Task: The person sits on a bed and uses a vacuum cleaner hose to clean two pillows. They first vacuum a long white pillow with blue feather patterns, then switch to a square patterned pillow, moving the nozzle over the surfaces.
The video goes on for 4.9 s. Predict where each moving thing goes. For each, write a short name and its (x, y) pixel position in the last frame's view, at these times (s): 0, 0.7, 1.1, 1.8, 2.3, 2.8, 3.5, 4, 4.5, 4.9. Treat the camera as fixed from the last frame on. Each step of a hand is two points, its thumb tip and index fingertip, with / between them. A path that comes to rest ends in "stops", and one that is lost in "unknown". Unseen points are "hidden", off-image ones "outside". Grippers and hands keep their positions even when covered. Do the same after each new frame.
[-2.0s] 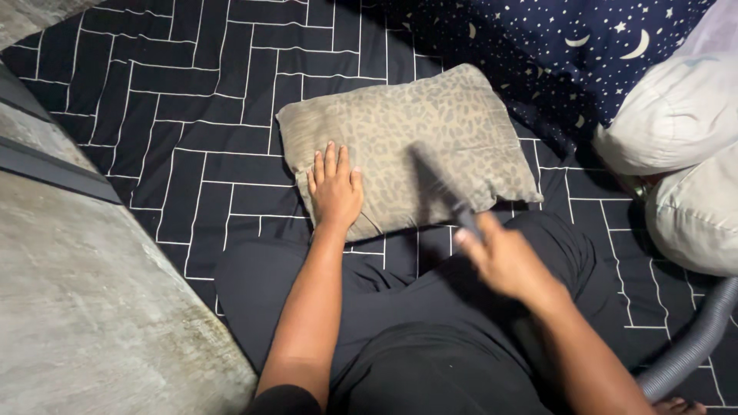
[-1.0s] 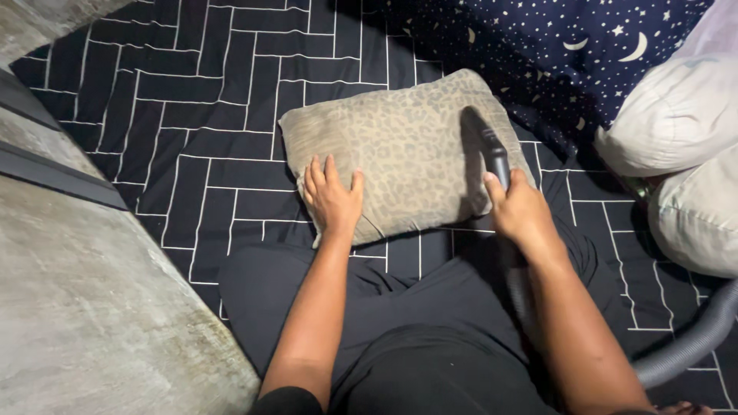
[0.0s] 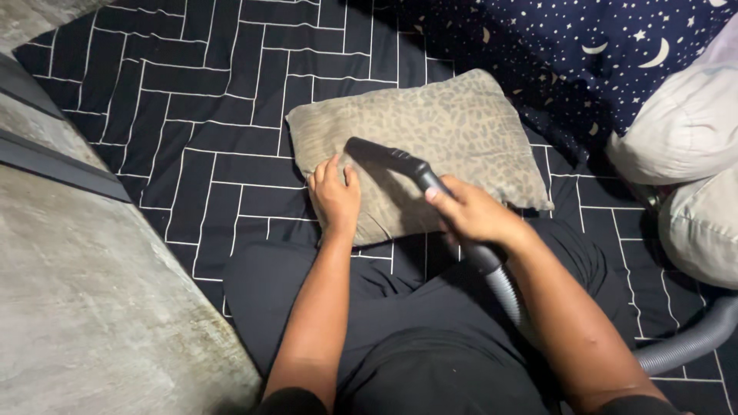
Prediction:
beige leopard-print pillow: (415, 157) (415, 157) (415, 153) (420, 141) (420, 151) stops
gray vacuum hose with black nozzle: (424, 176) (421, 180) (446, 190) (451, 176) (376, 166) (387, 151) (371, 157) (426, 151) (346, 130) (337, 147)
left hand: (348, 169)/(336, 157) (343, 165)/(335, 156) (335, 154)/(335, 150) (362, 156)/(361, 140) (408, 231)/(371, 188) (422, 214)/(374, 175) (391, 224)/(348, 169) (409, 215)/(386, 156) (391, 200)/(350, 149) (379, 219)/(331, 167)
right hand: (439, 189)/(445, 194) (428, 186)/(443, 180) (460, 200)/(467, 196) (454, 185)/(465, 182) (402, 168)/(395, 165) (431, 171)/(442, 144) (449, 179)/(468, 143) (450, 180)/(469, 144) (459, 175)/(466, 149) (459, 176)/(468, 147)

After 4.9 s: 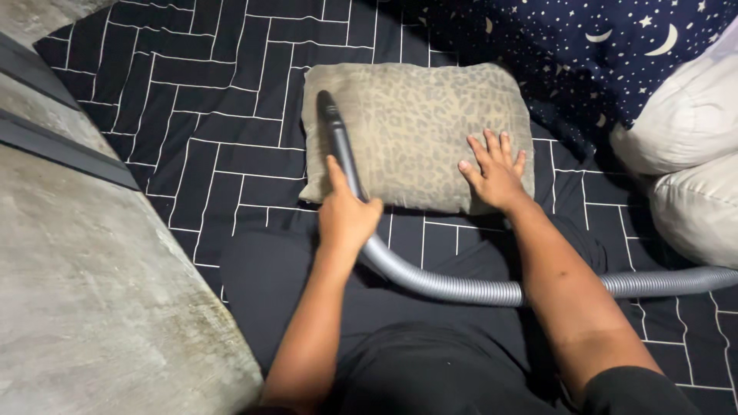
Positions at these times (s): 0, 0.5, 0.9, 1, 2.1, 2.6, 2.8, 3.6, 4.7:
gray vacuum hose with black nozzle: (339, 135) (388, 158) (438, 157) (393, 136) (445, 96) (484, 134) (429, 126) (450, 154) (420, 139)
left hand: (381, 206)/(333, 155) (395, 227)/(356, 168) (412, 215)/(384, 155) (408, 206)/(374, 150) (456, 178)/(437, 119) (451, 195)/(442, 136) (436, 197)/(408, 138) (426, 213)/(396, 151) (419, 205)/(387, 150)
right hand: (463, 168)/(473, 139) (464, 167)/(474, 139) (466, 170)/(476, 141) (468, 172)/(479, 142) (475, 183)/(487, 146) stops

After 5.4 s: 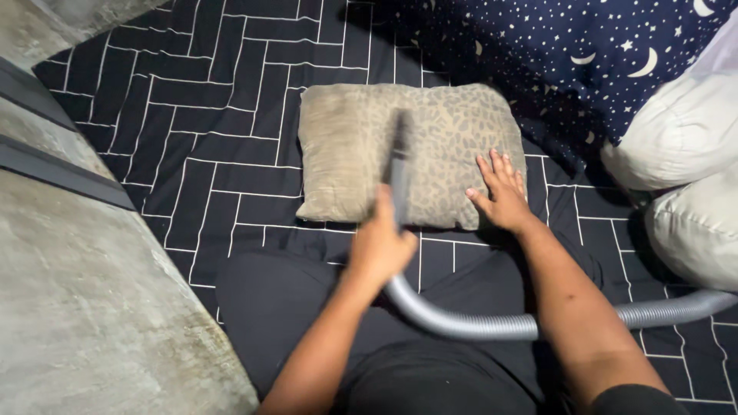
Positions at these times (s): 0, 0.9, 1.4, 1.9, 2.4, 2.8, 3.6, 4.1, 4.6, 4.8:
gray vacuum hose with black nozzle: (399, 165) (486, 149) (481, 143) (420, 160) (437, 126) (423, 118) (438, 135) (426, 184) (479, 165) (440, 203)
left hand: (410, 227)/(373, 176) (427, 225)/(431, 200) (339, 188)/(325, 175) (341, 187)/(328, 173) (334, 182)/(331, 181) stops
right hand: (468, 192)/(480, 156) (470, 202)/(484, 182) (471, 193)/(495, 165) (443, 193)/(449, 141) (436, 178)/(444, 127) (426, 172)/(429, 121) (441, 186)/(452, 137) (451, 218)/(454, 167) (473, 221)/(484, 170) (469, 235)/(472, 185)

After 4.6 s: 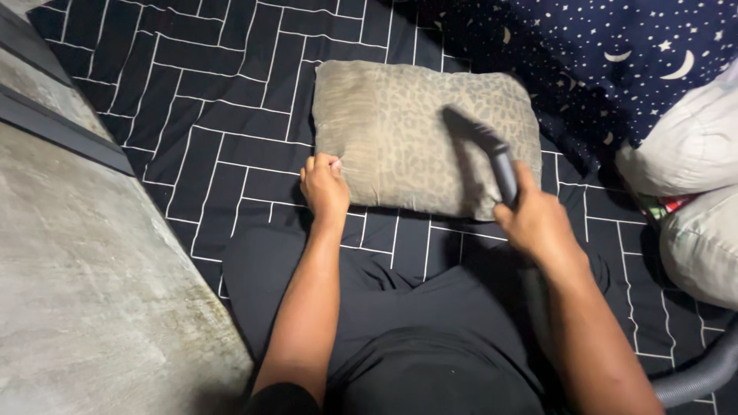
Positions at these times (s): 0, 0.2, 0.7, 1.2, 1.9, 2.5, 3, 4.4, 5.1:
gray vacuum hose with black nozzle: (500, 160) (455, 197) (498, 157) (488, 154) (494, 150) (496, 151) (501, 143) (533, 162) (548, 184)
left hand: (337, 163)/(335, 161) (339, 163)/(335, 160) (343, 167)/(338, 160) (362, 176)/(342, 157) (366, 181)/(372, 160) (392, 182)/(382, 151) stops
right hand: (489, 218)/(505, 166) (482, 232)/(491, 181) (485, 211)/(504, 162) (490, 202)/(508, 156) (488, 199)/(511, 156) (477, 200)/(498, 154) (486, 185)/(512, 150) (504, 219)/(530, 186) (517, 234)/(546, 204)

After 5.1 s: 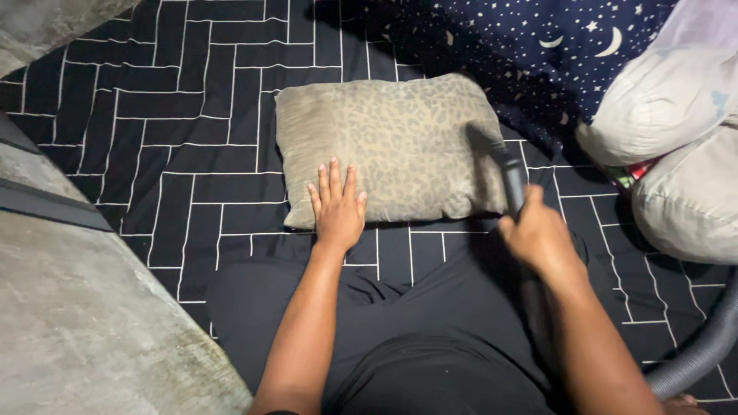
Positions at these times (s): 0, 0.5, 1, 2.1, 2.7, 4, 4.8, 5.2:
gray vacuum hose with black nozzle: (512, 173) (482, 114) (494, 132) (496, 157) (487, 160) (463, 129) (399, 141) (425, 155)
left hand: (364, 195)/(351, 165) (445, 188)/(442, 154) (442, 194)/(437, 159) (422, 189)/(404, 150) (402, 197)/(372, 154) (400, 198)/(372, 157) (391, 190)/(372, 158) (374, 195)/(361, 164)
right hand: (492, 226)/(515, 192) (473, 152)/(504, 132) (484, 168)/(510, 158) (486, 195)/(509, 179) (471, 194)/(497, 177) (451, 168)/(474, 145) (419, 170)/(431, 145) (432, 188)/(447, 165)

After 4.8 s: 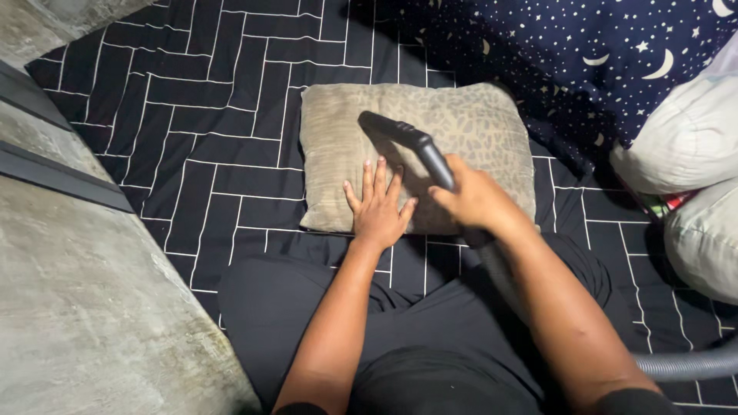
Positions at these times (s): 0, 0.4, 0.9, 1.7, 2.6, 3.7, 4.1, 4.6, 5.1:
beige leopard-print pillow: (416, 159) (416, 159) (416, 159) (416, 159) (416, 159) (416, 159) (416, 159) (375, 159) (347, 151)
gray vacuum hose with black nozzle: (429, 152) (455, 169) (488, 152) (412, 135) (404, 127) (494, 164) (529, 168) (548, 196) (477, 140)
left hand: (415, 200)/(398, 166) (397, 204)/(387, 171) (363, 194)/(340, 164) (365, 193)/(335, 162) (367, 192)/(341, 159) (362, 185)/(345, 158) (384, 167)/(383, 145) (352, 135)/(350, 138) (358, 200)/(353, 175)
right hand: (447, 183)/(461, 159) (460, 203)/(476, 180) (469, 203)/(489, 183) (412, 174)/(428, 155) (400, 169)/(415, 150) (471, 210)/(494, 193) (500, 217)/(527, 201) (522, 233)/(537, 218) (456, 186)/(480, 178)

